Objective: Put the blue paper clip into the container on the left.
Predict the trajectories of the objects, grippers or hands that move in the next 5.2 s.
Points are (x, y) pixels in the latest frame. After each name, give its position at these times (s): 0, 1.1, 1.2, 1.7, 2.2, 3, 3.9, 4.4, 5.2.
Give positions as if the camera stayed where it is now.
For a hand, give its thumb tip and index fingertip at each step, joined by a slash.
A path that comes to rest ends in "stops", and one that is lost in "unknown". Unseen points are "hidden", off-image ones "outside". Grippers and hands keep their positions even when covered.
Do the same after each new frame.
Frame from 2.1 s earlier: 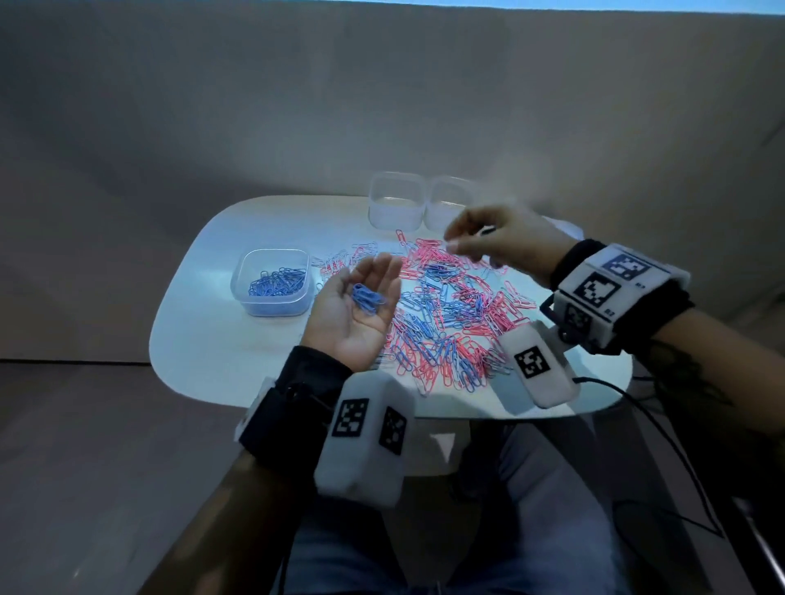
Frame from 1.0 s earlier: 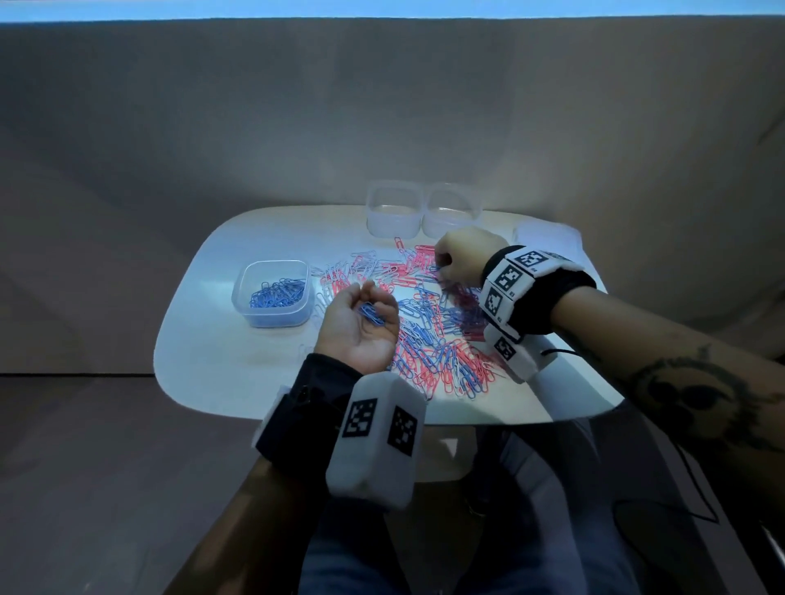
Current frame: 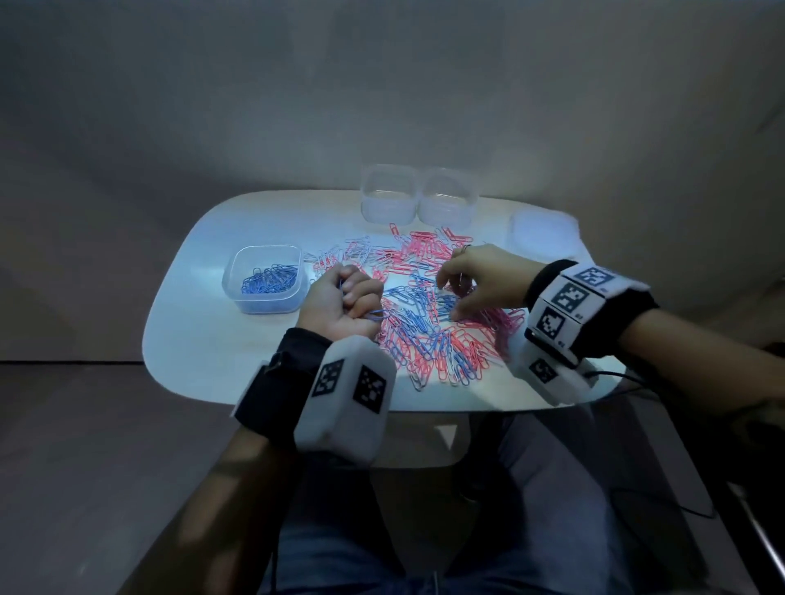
clear container of blue paper clips: (266, 278) (266, 278) (266, 278) (266, 278) (266, 278) (266, 278) (266, 278) (273, 285) (321, 252)
bunch of blue paper clips: hidden (367, 269) (369, 268) (389, 264) (408, 262) (375, 251) (268, 266) hidden hidden
left hand: (364, 269)/(344, 280) (356, 244)/(370, 243) (358, 241)/(374, 242) (363, 237)/(393, 228) (389, 230)/(431, 217) (364, 222)/(413, 191) (280, 224)/(290, 241) (294, 303)/(285, 281) (289, 284)/(304, 299)
right hand: (446, 315)/(438, 285) (414, 276)/(424, 276) (409, 272)/(418, 273) (399, 258)/(412, 255) (400, 242)/(405, 240) (381, 231)/(382, 226) (404, 224)/(396, 235) (422, 290)/(425, 275) (427, 304)/(428, 289)

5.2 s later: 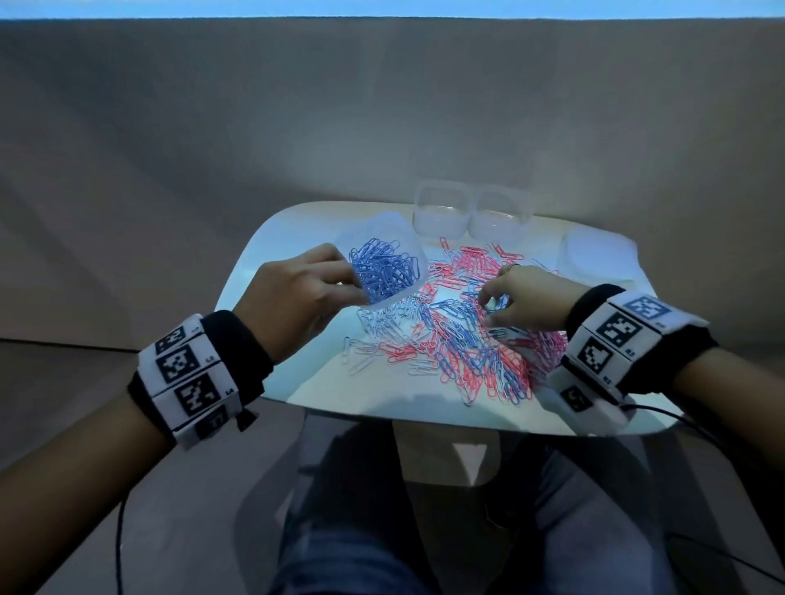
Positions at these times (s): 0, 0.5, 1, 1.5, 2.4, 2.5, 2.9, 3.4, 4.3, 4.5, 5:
clear container of blue paper clips: (381, 263) (346, 266) stops
bunch of blue paper clips: hidden hidden hidden (559, 250) (607, 329) (604, 333) (615, 340) (617, 340) (606, 342) (601, 340) (549, 333)
left hand: (351, 291)/(362, 306) (317, 273)/(337, 265) (450, 349)/(457, 323) (469, 349)/(464, 326) (478, 301)/(478, 299) (488, 282)/(495, 289) (499, 320)/(484, 296) (488, 321)/(476, 295) (485, 327)/(478, 325) (498, 312)/(486, 312) (578, 326)/(560, 312)
right hand: (478, 320)/(477, 304) (506, 305)/(498, 286) (494, 315)/(501, 309) (549, 253)/(566, 256) (593, 310)/(583, 305) (590, 318)/(574, 302) (627, 305)/(598, 315) (637, 308)/(600, 313) (624, 310)/(589, 315) (615, 307)/(588, 318) (575, 295)/(545, 288)

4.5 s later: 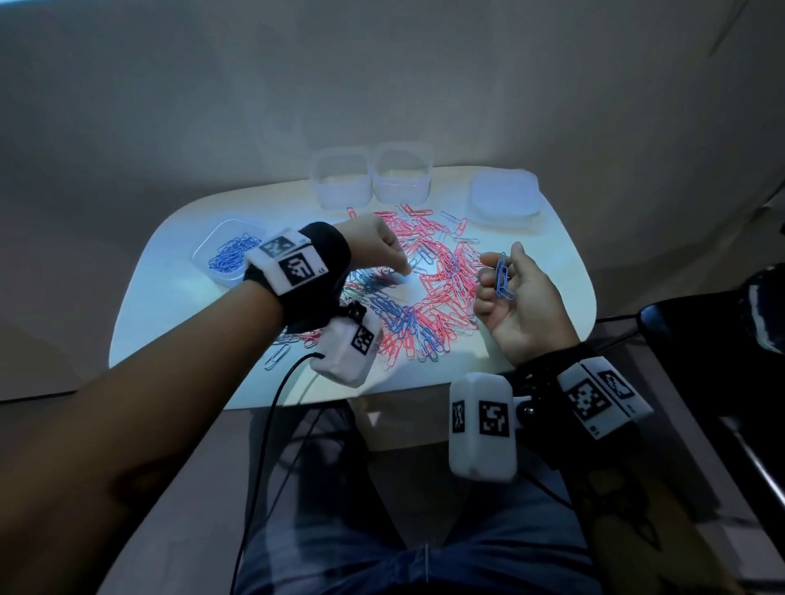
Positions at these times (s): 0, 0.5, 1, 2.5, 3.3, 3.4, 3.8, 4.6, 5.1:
bunch of blue paper clips: (503, 278) (452, 282) (458, 281) (488, 281) (457, 288) (474, 287) (490, 282) (488, 286) (485, 290)
left hand: (408, 272)/(397, 275) (471, 270)/(454, 260) (469, 172)/(477, 213) (393, 279)/(390, 272) (398, 261)/(390, 261) (374, 285)/(371, 279) (381, 292)/(394, 269) (385, 290)/(384, 277) (379, 273)/(374, 268)
right hand: (512, 244)/(485, 260) (472, 240)/(436, 239) (475, 241)/(433, 243) (499, 246)/(471, 244) (465, 245)/(439, 250) (471, 250)/(452, 251) (495, 245)/(473, 245) (492, 250)/(470, 249) (485, 255)/(467, 253)

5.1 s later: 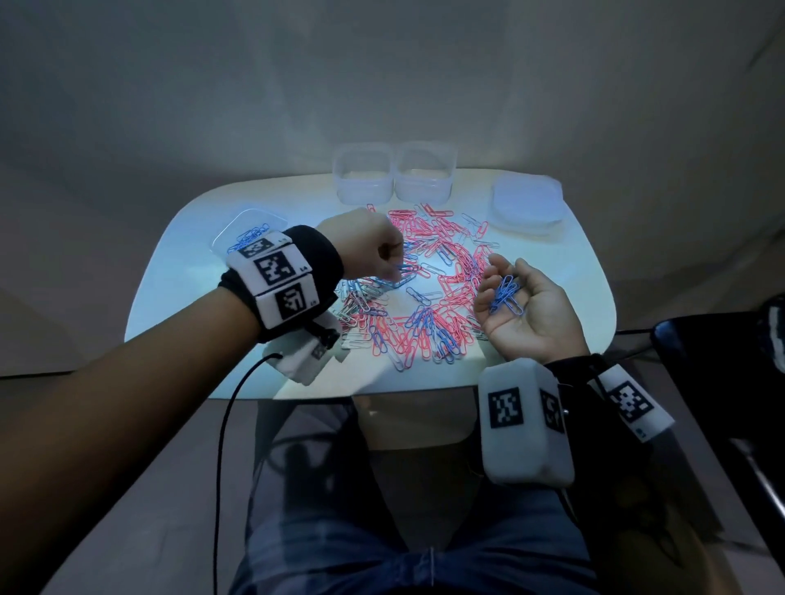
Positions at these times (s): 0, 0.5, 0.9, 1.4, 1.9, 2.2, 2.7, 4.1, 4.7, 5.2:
bunch of blue paper clips: (505, 294) (448, 296) (464, 287) (470, 282) (459, 277) (479, 274) (484, 279) (514, 293) (467, 297) (439, 292)
left hand: (398, 271)/(393, 266) (461, 290)/(453, 279) (415, 236)/(405, 238) (469, 300)/(453, 294) (423, 239)/(411, 250) (355, 259)/(347, 243) (396, 286)/(390, 281) (417, 281)/(418, 272) (471, 270)/(460, 279) (298, 251)/(219, 199)
right hand: (507, 259)/(490, 256) (478, 246)/(442, 241) (490, 249)/(453, 248) (505, 243)/(459, 243) (502, 244)/(461, 244) (518, 243)/(480, 240) (521, 248)/(484, 242) (513, 255)/(505, 259) (498, 254)/(456, 250) (431, 253)/(424, 258)

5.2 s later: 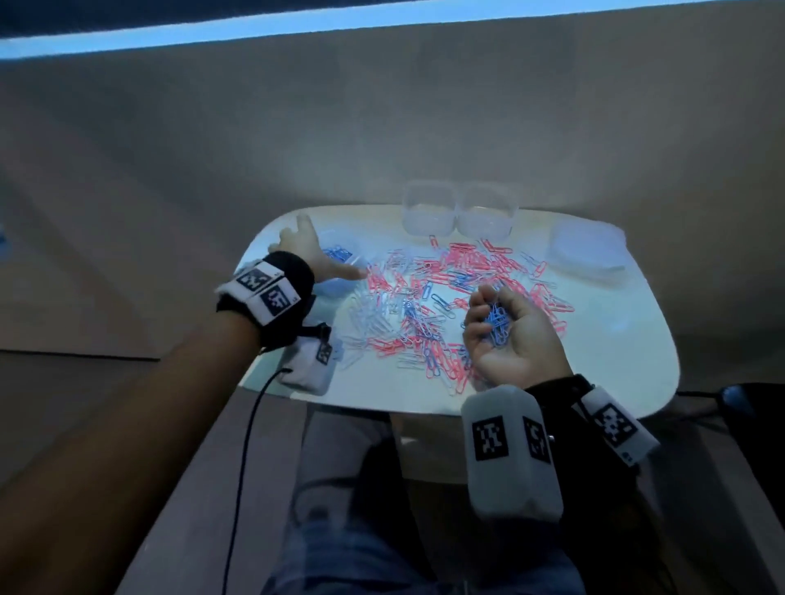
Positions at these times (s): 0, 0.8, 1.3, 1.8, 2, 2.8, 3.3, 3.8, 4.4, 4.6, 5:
clear container of blue paper clips: (337, 261) (451, 260) (364, 231) (325, 251) stops
bunch of blue paper clips: hidden hidden hidden hidden hidden hidden (469, 261) (429, 303) (374, 311) (384, 315) (383, 312)
left hand: (366, 272)/(303, 220) (466, 311)/(449, 184) (388, 275)/(366, 173) (331, 282)/(313, 199) (361, 248)/(357, 177) (429, 295)/(420, 286) (425, 258)/(432, 248) (407, 276)/(444, 265) (374, 281)/(398, 270) (364, 289)/(397, 270) (365, 282)/(398, 261)
right hand: (492, 287)/(486, 291) (449, 236)/(419, 231) (506, 230)/(504, 227) (493, 283)/(490, 271) (458, 289)/(460, 274) (465, 289)/(470, 283) (468, 278)/(480, 273) (448, 261)/(453, 253) (515, 308)/(528, 293) (511, 295)/(517, 282) (501, 299)/(511, 289)

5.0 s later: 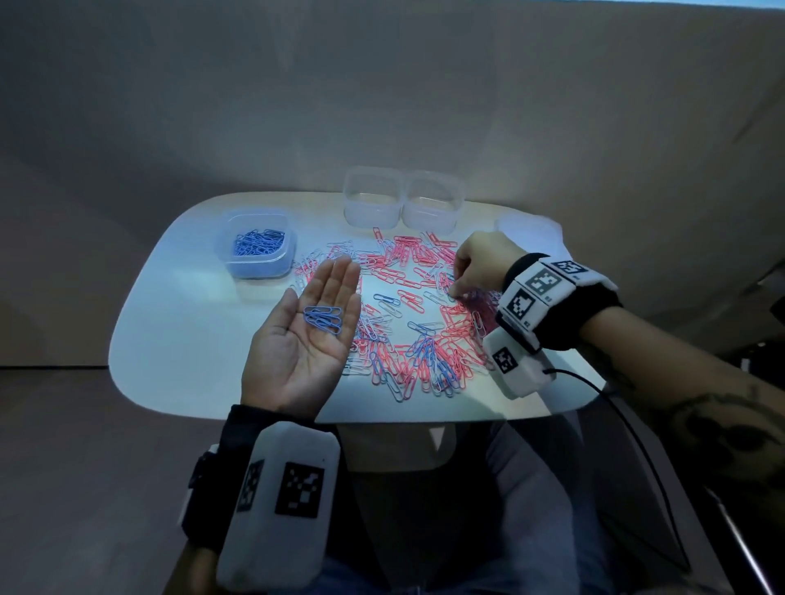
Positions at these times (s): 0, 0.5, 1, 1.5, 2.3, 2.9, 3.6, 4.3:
bunch of blue paper clips: (323, 318) (326, 320) (336, 322) (331, 326) (336, 329) (327, 328) (354, 330) (260, 345)
left hand: (300, 285)/(338, 261) (306, 276)/(344, 259) (315, 285)/(358, 268) (310, 290)/(351, 270) (314, 292)/(355, 275) (304, 292)/(345, 272) (327, 297)/(364, 278) (254, 309)/(243, 323)
right hand: (447, 296)/(457, 285) (454, 278)/(464, 275) (447, 287)/(454, 275) (428, 311)/(436, 309) (440, 276)/(444, 280) (424, 311)/(429, 296) (368, 293)/(381, 292) (398, 300)/(400, 293)

